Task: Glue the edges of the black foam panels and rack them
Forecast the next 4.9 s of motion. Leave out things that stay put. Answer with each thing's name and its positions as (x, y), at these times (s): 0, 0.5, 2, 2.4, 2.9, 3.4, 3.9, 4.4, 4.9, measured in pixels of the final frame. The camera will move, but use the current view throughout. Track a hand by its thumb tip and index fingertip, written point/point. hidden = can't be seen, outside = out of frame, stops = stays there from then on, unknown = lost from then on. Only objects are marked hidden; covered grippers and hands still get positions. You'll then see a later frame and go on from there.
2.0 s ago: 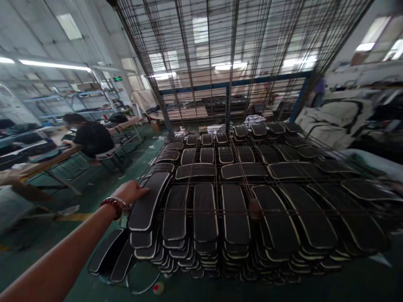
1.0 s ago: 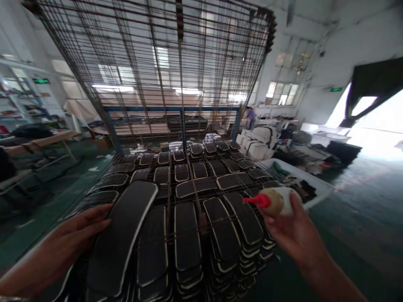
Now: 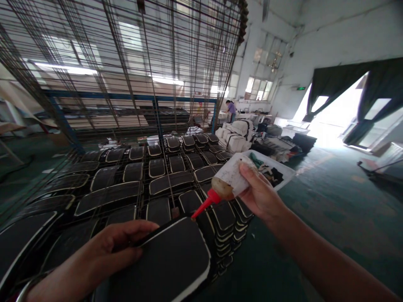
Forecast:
glue bottle with red nozzle: (232, 180) (234, 190) (223, 208) (219, 226) (213, 254) (223, 231) (227, 230) (233, 218) (214, 192)
black foam panel: (161, 264) (150, 268) (144, 269) (134, 281) (131, 277) (137, 249) (141, 229) (142, 230) (142, 216)
left hand: (147, 250)/(160, 233) (138, 248)/(150, 232) (133, 254)/(137, 231) (132, 250)/(133, 232) (121, 243)/(124, 227) unknown
right hand: (243, 165)/(237, 171) (247, 175)/(239, 174) (234, 196)/(231, 191) (232, 216)/(226, 203) (229, 251)/(215, 221) (239, 230)/(229, 207) (240, 233)/(231, 211) (246, 218)/(242, 198) (222, 181)/(217, 180)

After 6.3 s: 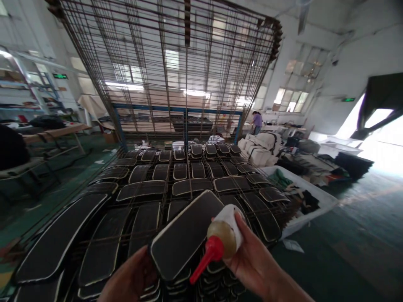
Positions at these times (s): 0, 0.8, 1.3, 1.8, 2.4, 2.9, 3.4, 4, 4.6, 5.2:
glue bottle with red nozzle: (225, 232) (252, 202) (246, 202) (247, 202) (238, 229) (243, 252) (249, 253) (233, 208) (255, 214) (260, 215)
black foam panel: (186, 233) (173, 257) (174, 255) (174, 253) (173, 262) (170, 260) (169, 240) (198, 256) (209, 246) (234, 238)
left hand: (158, 253)/(160, 248) (152, 282)/(168, 256) unknown
right hand: (234, 216)/(220, 218) (265, 192)/(260, 186) (258, 192)/(253, 189) (258, 195)/(254, 191) (249, 222)/(244, 215) (258, 252)/(245, 224) (261, 261)/(251, 230) (241, 205)/(242, 198) (267, 212)/(260, 198) (263, 209)/(250, 206)

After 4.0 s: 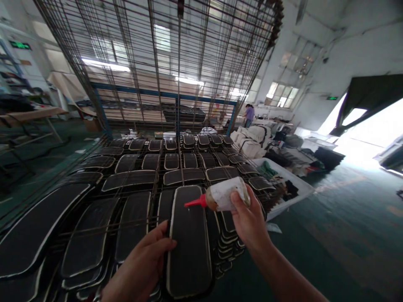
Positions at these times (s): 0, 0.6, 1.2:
glue bottle with red nozzle: (225, 195) (246, 200) (249, 201)
black foam panel: (189, 241) (200, 231) (224, 223)
left hand: (181, 241)/(185, 219) (194, 232)/(194, 213) (221, 222)/(217, 213)
right hand: (233, 192)/(234, 186) (257, 198)/(251, 185) (252, 196)/(240, 193)

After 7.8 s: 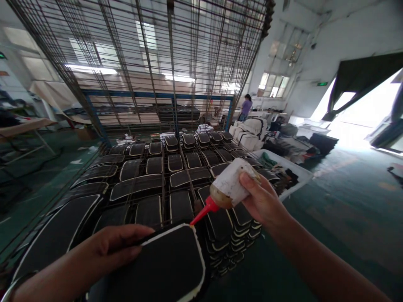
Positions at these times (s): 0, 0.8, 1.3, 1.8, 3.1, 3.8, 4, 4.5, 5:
glue bottle with red nozzle: (231, 185) (243, 192) (237, 187) (231, 205) (241, 214) (243, 214) (241, 214) (234, 174) (282, 173)
black foam panel: (154, 268) (160, 251) (164, 240) (159, 248) (154, 213) (160, 210) (160, 209) (166, 199) (159, 189)
right hand: (242, 173)/(234, 172) (255, 181)/(246, 180) (247, 179)/(241, 179) (242, 195)/(236, 192) (255, 214)/(246, 195) (256, 217)/(246, 199) (253, 217)/(247, 198) (245, 163)/(239, 165) (298, 169)/(282, 165)

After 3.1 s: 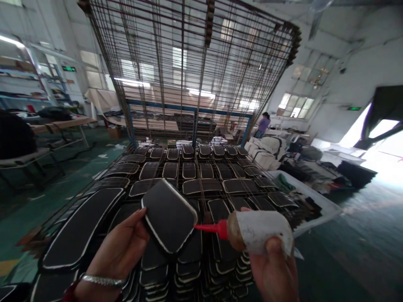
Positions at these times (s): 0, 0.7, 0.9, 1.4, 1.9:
glue bottle with red nozzle: (257, 232) (259, 233) (257, 233) (251, 191) (303, 199)
black foam panel: (169, 215) (174, 212) (175, 212) (181, 203) (176, 192)
left hand: (149, 212)/(154, 198) (155, 211)/(159, 197) (156, 210)/(159, 195) (166, 205)/(168, 192) (170, 203)/(166, 200)
right hand: (272, 235)/(262, 214) (273, 238)/(263, 218) (270, 238)/(263, 218) (264, 181)/(257, 183) (323, 197)/(304, 190)

